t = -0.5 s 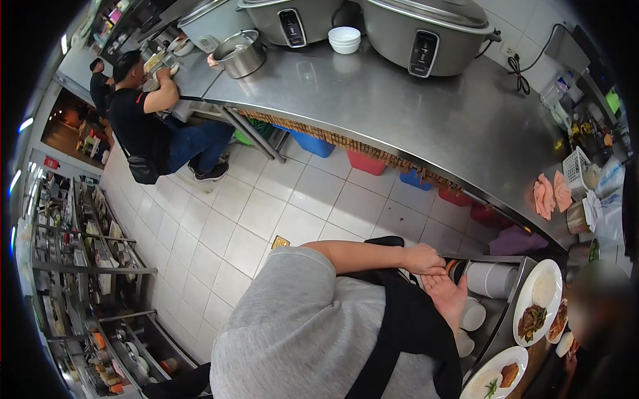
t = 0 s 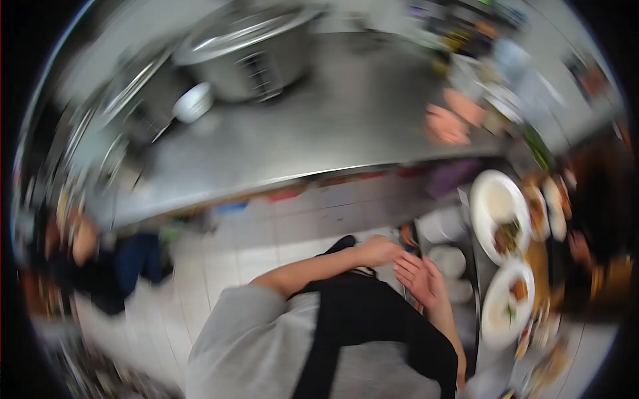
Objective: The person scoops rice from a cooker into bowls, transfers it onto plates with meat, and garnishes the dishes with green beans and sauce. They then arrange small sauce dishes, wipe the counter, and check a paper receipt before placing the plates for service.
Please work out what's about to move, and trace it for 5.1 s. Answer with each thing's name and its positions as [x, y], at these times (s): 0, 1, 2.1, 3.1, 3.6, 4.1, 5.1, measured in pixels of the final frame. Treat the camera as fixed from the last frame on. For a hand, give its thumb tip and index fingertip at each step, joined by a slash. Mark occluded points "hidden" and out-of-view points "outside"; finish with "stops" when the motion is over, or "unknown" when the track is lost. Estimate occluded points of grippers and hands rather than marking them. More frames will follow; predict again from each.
left hand: [402, 255]/[395, 256] [474, 193]/[477, 183] [482, 209]/[487, 201] [464, 304]/[465, 306] [410, 349]/[413, 345] [374, 318]/[377, 311] [381, 309]/[387, 302]
right hand: [426, 255]/[404, 256] [486, 333]/[490, 340] [491, 335]/[487, 341] [450, 349]/[450, 347] [283, 323]/[284, 321] outside unknown

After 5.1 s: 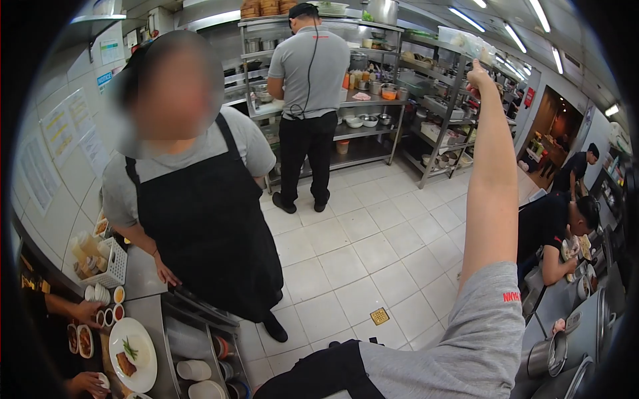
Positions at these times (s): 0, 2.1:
right hand: [469, 60]/[468, 77] [372, 293]/[371, 287]

